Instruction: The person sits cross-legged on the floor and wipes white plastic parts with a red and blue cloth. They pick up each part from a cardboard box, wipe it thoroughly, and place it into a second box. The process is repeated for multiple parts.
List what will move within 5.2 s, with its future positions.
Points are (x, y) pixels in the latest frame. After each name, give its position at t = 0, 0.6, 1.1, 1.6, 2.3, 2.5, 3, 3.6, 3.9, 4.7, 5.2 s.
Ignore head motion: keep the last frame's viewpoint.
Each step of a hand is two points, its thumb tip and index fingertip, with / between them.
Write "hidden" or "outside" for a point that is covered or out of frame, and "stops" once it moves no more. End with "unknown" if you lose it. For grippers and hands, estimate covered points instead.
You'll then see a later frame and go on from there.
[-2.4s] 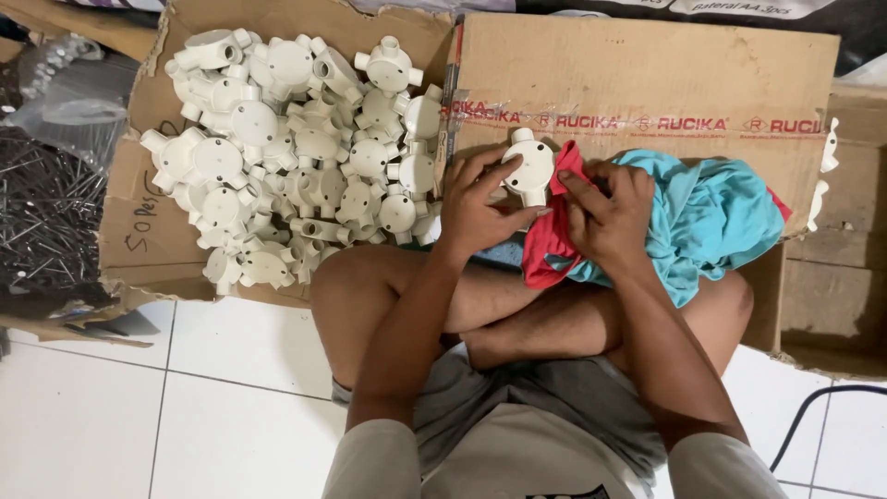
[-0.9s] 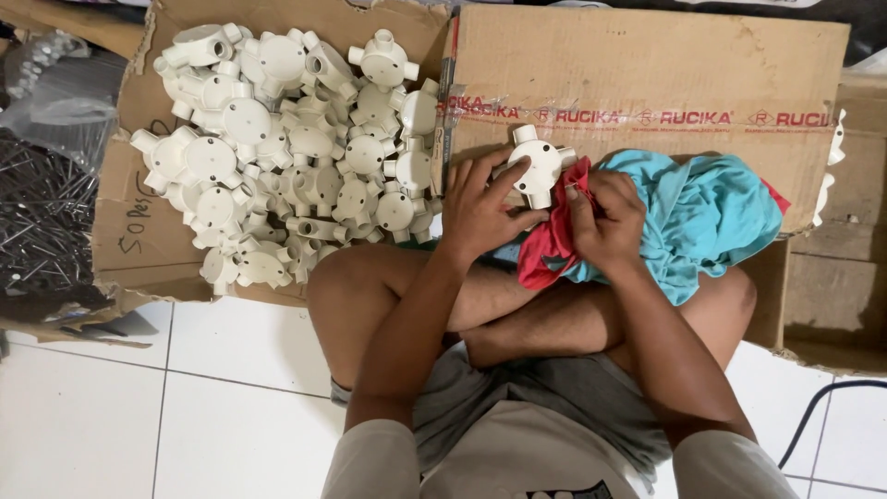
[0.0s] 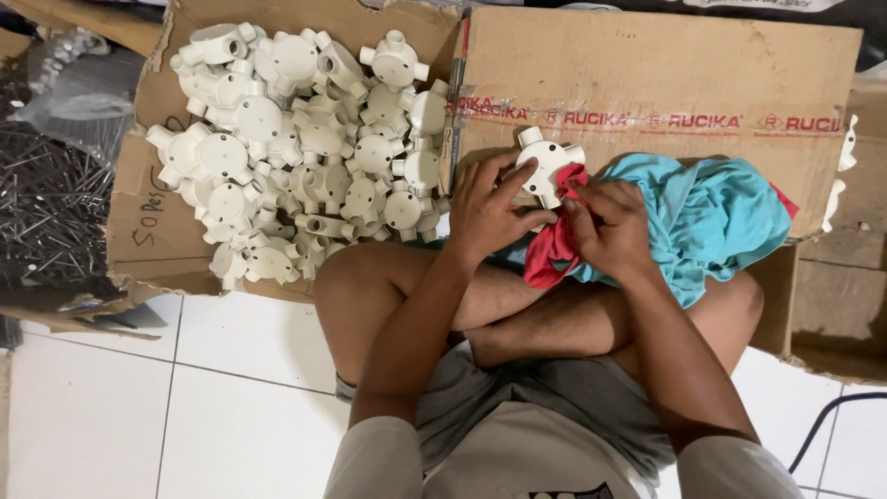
white plastic junction box: (543, 166) (538, 171) (537, 177) (538, 180) (538, 180) (537, 183) (542, 184) stops
left hand: (561, 209)/(536, 161) (547, 199)/(529, 170) (519, 210)/(541, 179) (531, 220)/(540, 175) (541, 228)/(537, 182) (539, 230)/(533, 187) (543, 229)/(537, 187) (542, 227)/(540, 190) (543, 227)/(540, 189) (550, 232)/(546, 187) (552, 235)/(548, 184)
right hand: (569, 203)/(568, 188) (564, 209)/(585, 209) (563, 208)/(575, 200) (560, 209)/(570, 195) (571, 207)/(571, 193) (575, 211)/(571, 203) (581, 203)/(580, 201) stops

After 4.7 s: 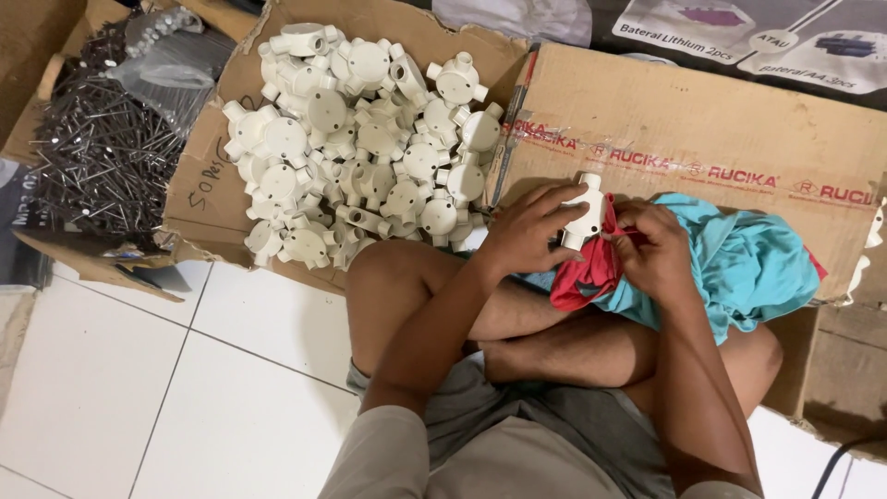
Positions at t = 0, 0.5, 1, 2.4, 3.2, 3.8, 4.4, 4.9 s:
red and blue cloth: (693, 262) (694, 263) (693, 262) (693, 262) (714, 269) stops
left hand: (582, 256)/(586, 212) (583, 258)/(587, 209) (583, 258)/(587, 210) (583, 255)/(586, 210) (589, 251)/(598, 199) (592, 248)/(601, 196) (590, 249)/(595, 202) (588, 247)/(595, 203)

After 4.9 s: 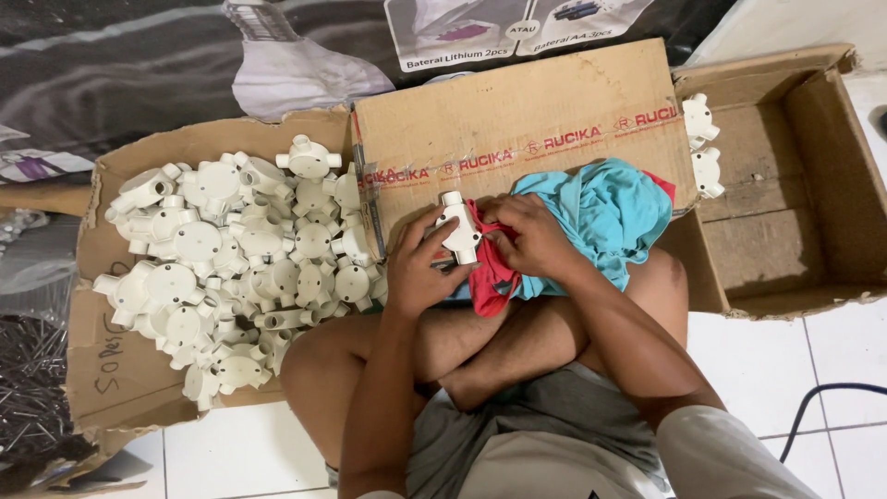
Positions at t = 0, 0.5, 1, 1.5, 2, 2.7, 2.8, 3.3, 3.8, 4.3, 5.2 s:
right hand: (484, 232)/(484, 223) (484, 232)/(485, 224) (484, 232)/(483, 223) (485, 232)/(484, 223) (486, 231)/(489, 223) (483, 233)/(486, 221) (496, 227)/(495, 220) (488, 233)/(490, 223) (496, 220)/(498, 209) (485, 227)/(479, 208) (492, 242)/(485, 205)

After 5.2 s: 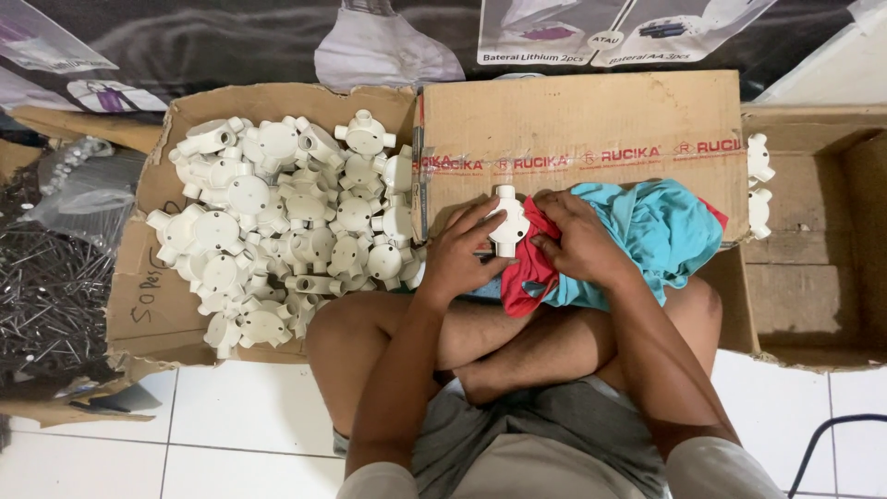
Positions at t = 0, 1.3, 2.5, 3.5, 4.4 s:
white plastic junction box: (506, 222) (507, 221) (510, 224) (512, 228) (514, 242)
left hand: (511, 257)/(505, 217) (513, 255)/(508, 215) (522, 260)/(509, 214) (518, 263)/(512, 221) (525, 276)/(521, 220)
right hand: (533, 241)/(533, 204) (531, 238)/(536, 205) (539, 234)/(536, 224) (542, 235)/(542, 211) (538, 247)/(542, 228)

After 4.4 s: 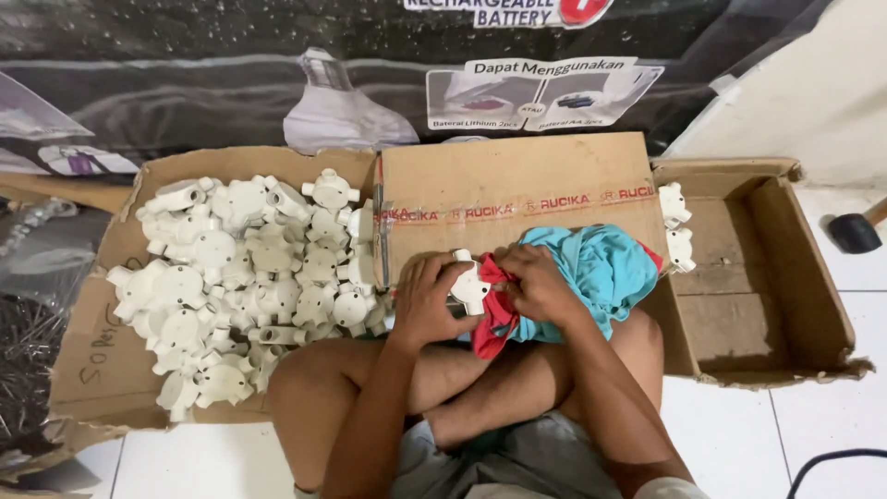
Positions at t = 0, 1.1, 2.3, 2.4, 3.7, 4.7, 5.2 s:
white plastic junction box: (468, 283) (462, 270) (465, 249) (465, 249) (459, 263) stops
red and blue cloth: (571, 283) (564, 278) stops
left hand: (481, 314)/(473, 262) (480, 289)/(451, 250) (471, 290)/(449, 247) (469, 295)/(449, 250) (445, 293)/(436, 238) (455, 302)/(420, 235) (467, 297)/(438, 241)
right hand: (492, 287)/(494, 270) (486, 271)/(481, 263) (467, 293)/(461, 261) (465, 299)/(454, 276) (450, 304)/(449, 268) (452, 323)/(448, 297) (460, 300)/(452, 268)

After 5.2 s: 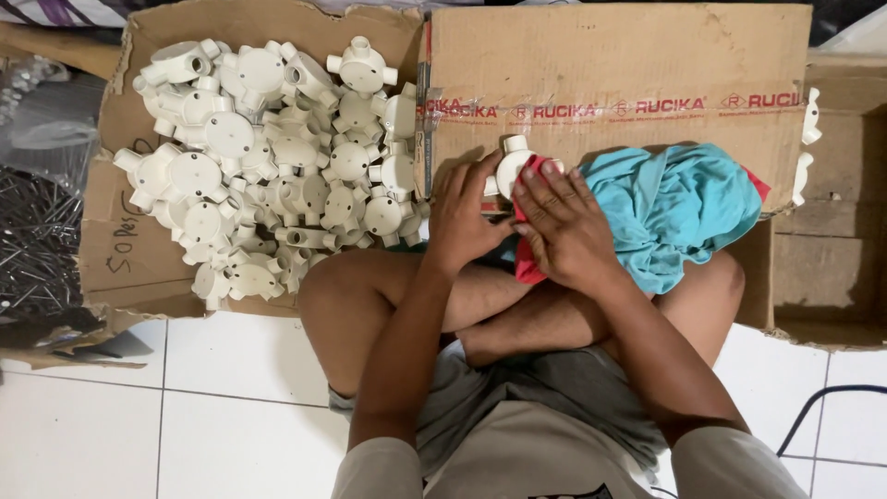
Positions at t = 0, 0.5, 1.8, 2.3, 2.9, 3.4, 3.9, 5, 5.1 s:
left hand: (523, 221)/(499, 150) (522, 218)/(509, 177) (523, 221)/(511, 173) (526, 223)/(511, 170) (522, 221)/(510, 168) (521, 221)/(507, 163) (519, 221)/(505, 163) (529, 198)/(505, 175) (532, 201)/(506, 179)
right hand: (516, 225)/(512, 186) (543, 195)/(550, 166) (550, 196)/(557, 196) (560, 188)/(573, 193) (551, 198)/(552, 164) (560, 183)/(565, 162) (552, 188)/(554, 175) (543, 207)/(549, 185) (543, 208)/(548, 184)

